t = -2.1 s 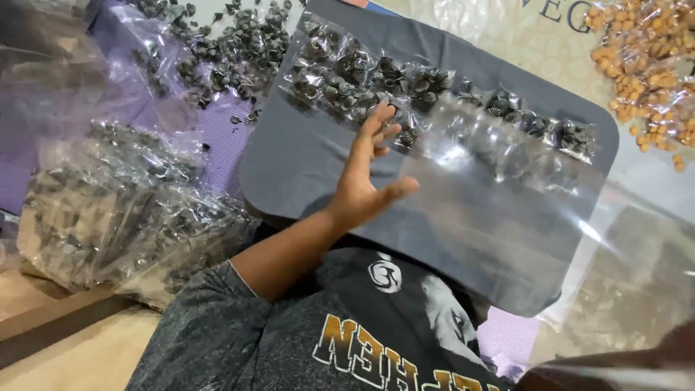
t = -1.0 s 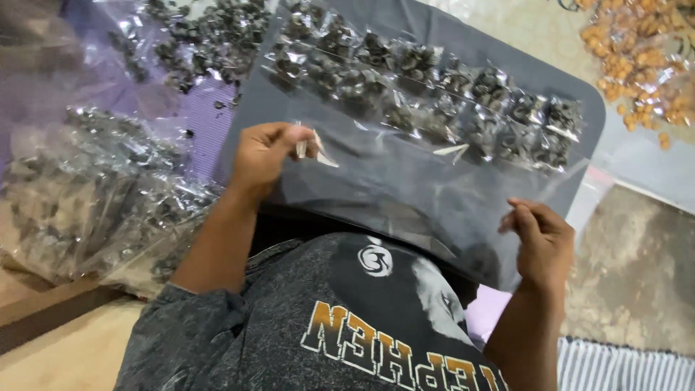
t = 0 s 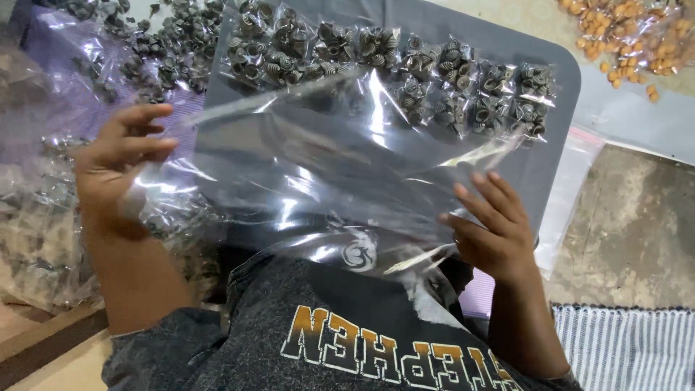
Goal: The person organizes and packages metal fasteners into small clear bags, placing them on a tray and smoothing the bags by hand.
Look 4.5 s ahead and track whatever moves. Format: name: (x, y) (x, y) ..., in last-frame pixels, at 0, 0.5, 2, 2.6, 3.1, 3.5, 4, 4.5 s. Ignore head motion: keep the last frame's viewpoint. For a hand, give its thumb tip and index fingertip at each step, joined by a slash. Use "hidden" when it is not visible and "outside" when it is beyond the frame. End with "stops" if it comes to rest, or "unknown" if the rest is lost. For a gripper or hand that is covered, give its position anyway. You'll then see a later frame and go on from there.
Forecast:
large clear plastic bag: (331, 174) (337, 166) (329, 166) (318, 135) (309, 144) (320, 144) (349, 155) (385, 178)
left hand: (158, 149)/(165, 139) (401, 225)/(359, 212) (442, 261)/(413, 264) (455, 283)/(412, 293) (417, 247)/(406, 265) (399, 231)/(393, 242) (381, 213)/(378, 220) (387, 217)/(367, 227)
right hand: (451, 222)/(442, 218) (394, 222)/(381, 214) (381, 214)/(358, 186) (347, 230)/(364, 161) (324, 226)/(333, 148) (338, 206)/(332, 159) (372, 210)/(362, 174) (472, 233)/(459, 213)

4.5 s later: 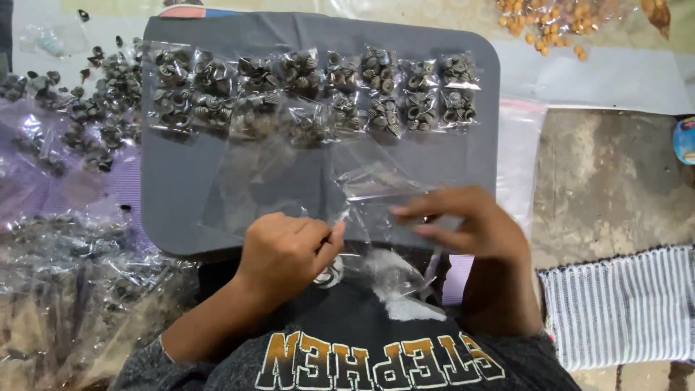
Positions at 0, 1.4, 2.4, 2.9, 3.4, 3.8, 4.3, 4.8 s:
large clear plastic bag: (326, 190) (335, 186) (327, 180) (305, 185) (279, 183) (304, 176) (301, 176) (288, 177)
small packet of metal fasteners: (458, 106) (470, 125) (378, 193) (346, 192) (319, 195) (330, 183) (311, 194) (301, 188)
left hand: (336, 227)/(319, 241) (337, 234)/(319, 256) (424, 218)/(404, 227) (409, 221)/(394, 224) (410, 227)/(406, 219) (402, 242)/(382, 232) (389, 226)/(380, 241) (393, 241)/(383, 250)
right hand: (421, 223)/(405, 207) (470, 137)/(476, 121) (396, 207)/(383, 196) (385, 222)/(363, 187) (356, 225)/(328, 199) (354, 206)/(327, 183) (339, 215)/(315, 184) (322, 204)/(304, 174)

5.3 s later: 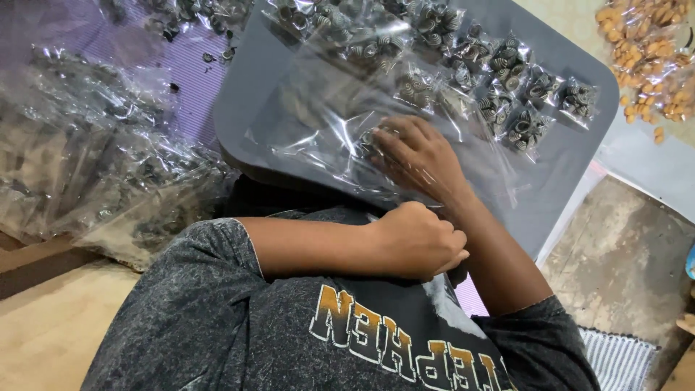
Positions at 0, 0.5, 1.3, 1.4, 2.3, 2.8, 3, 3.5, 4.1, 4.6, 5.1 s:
large clear plastic bag: (375, 136) (385, 156) (390, 160) (389, 158) (374, 151) (375, 151) (372, 144) (374, 143) (367, 139) (377, 142) (389, 154)
small packet of metal fasteners: (371, 144) (383, 154) (340, 138) (331, 137) (297, 125) (286, 115) (282, 112) (282, 100) hidden hidden hidden
left hand: (464, 251)/(441, 245) (330, 148)/(294, 79) (304, 153)/(280, 68) (304, 153)/(280, 68) (302, 157)/(274, 80) (343, 193)/(342, 190) (344, 199)/(344, 195) (323, 162)/(304, 115) (310, 124)/(286, 72) (315, 135)/(301, 74) (316, 130)/(293, 71)
right hand: (374, 155)/(375, 130) (377, 180)/(383, 154) (364, 185)/(344, 147) (358, 183)/(336, 145) (323, 170)/(306, 130) (327, 160)/(297, 131) (321, 158)/(297, 132) (320, 166)/(299, 126) (311, 162)/(298, 112) (341, 172)/(325, 125) (516, 185)/(514, 184)

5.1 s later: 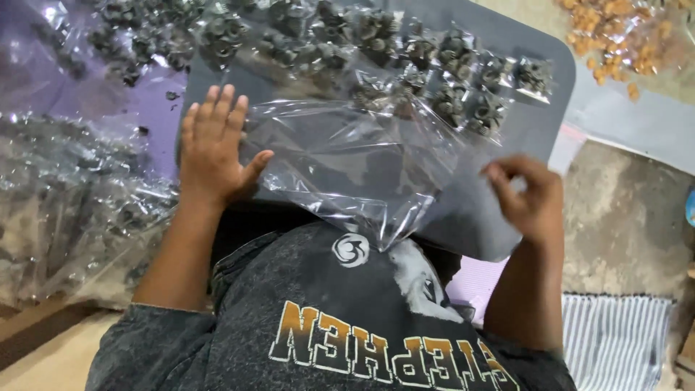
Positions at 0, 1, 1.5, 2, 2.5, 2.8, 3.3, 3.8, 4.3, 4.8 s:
large clear plastic bag: (353, 163) (349, 160) (352, 158) (332, 159) (333, 159) (328, 155) (319, 149) (320, 158) (311, 157) (313, 157)
small packet of metal fasteners: hidden (238, 133) (223, 137) stops
small packet of metal fasteners: (485, 113) (533, 160) (460, 194) (409, 162) (398, 167) (376, 163) (346, 149) (317, 139) (326, 146) (321, 140)
left hand: (275, 153)/(243, 100) (269, 154)/(238, 101) (375, 225)/(340, 212) (392, 230)/(370, 235) (409, 231)/(388, 238) (414, 232)/(397, 233) (413, 236)/(398, 234) (412, 242)/(397, 239) (412, 255)/(394, 252) (412, 260)/(388, 246)
right hand: (481, 172)/(480, 170) (550, 164)/(533, 154) (450, 199)/(461, 184) (405, 168)/(408, 161) (399, 189)/(393, 174) (392, 184)/(376, 173) (360, 174)/(339, 157) (336, 149)/(322, 121) (343, 159)/(325, 139) (338, 162)/(330, 135)

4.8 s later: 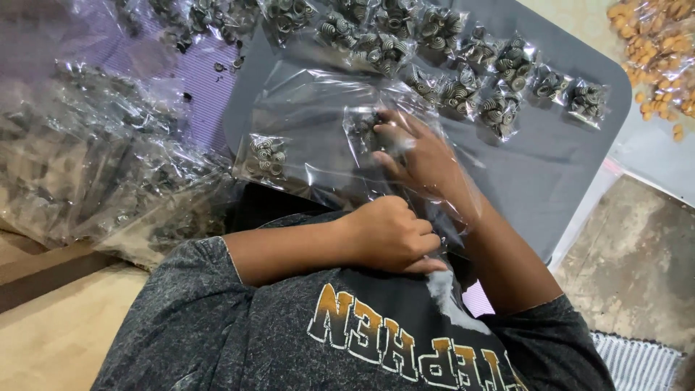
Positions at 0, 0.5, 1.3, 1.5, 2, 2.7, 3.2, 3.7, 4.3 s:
large clear plastic bag: (358, 147) (376, 152) (382, 157) (380, 157) (383, 155) stops
small packet of metal fasteners: (266, 155) (300, 140) (297, 141) (294, 141) (291, 139) (295, 131) (296, 131) (296, 132) hidden
small packet of metal fasteners: (367, 133) (405, 131) (363, 141) (353, 130) (337, 114) (341, 112) (329, 107) (322, 103) (326, 99)
left hand: (445, 263)/(420, 245) (339, 146)/(303, 80) (327, 162)/(299, 85) (326, 162)/(300, 86) (325, 159)/(296, 83) (320, 155)/(303, 94) (318, 154)/(301, 90) (320, 153)/(301, 90) (316, 153)/(324, 106)
right hand: (378, 156)/(375, 129) (403, 159)/(403, 133) (376, 178)/(368, 137) (369, 177)/(355, 134) (356, 172)/(346, 121) (355, 169)/(351, 126) (343, 162)/(338, 121) (342, 156)/(333, 120) (339, 159)/(327, 119)

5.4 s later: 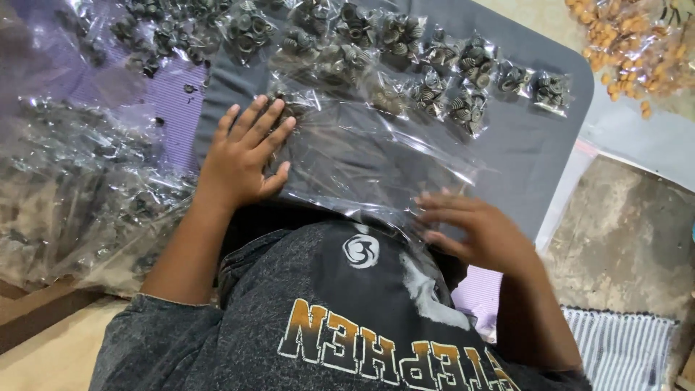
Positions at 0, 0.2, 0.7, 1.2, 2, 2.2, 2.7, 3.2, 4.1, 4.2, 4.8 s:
large clear plastic bag: (364, 157) (366, 161) (361, 156) (369, 151) (358, 156) (357, 157) (365, 157) (361, 149) (351, 145) (350, 144) (337, 140)
small packet of metal fasteners: (467, 109) (467, 109) (475, 114) (514, 132) (436, 163) (412, 164) (384, 170) (368, 159) (367, 159) (365, 159) (344, 125)
left hand: (288, 162)/(295, 119) (289, 160)/(295, 120) (283, 161)/(284, 113) (282, 161)/(281, 112) (284, 163)/(287, 116) (284, 162)/(286, 115) (284, 165)/(286, 118) (284, 163)/(285, 120) (415, 237)/(420, 231) (420, 240)/(414, 241) (426, 247)/(418, 244)
right hand: (427, 234)/(417, 215) (514, 145)/(514, 136) (474, 137)/(485, 104) (517, 147)/(525, 135) (446, 179)/(447, 163) (426, 173)/(419, 156) (397, 180)/(385, 159) (377, 184)/(370, 159) (389, 182)/(370, 165) (387, 187)/(370, 164) (351, 173)/(344, 133)

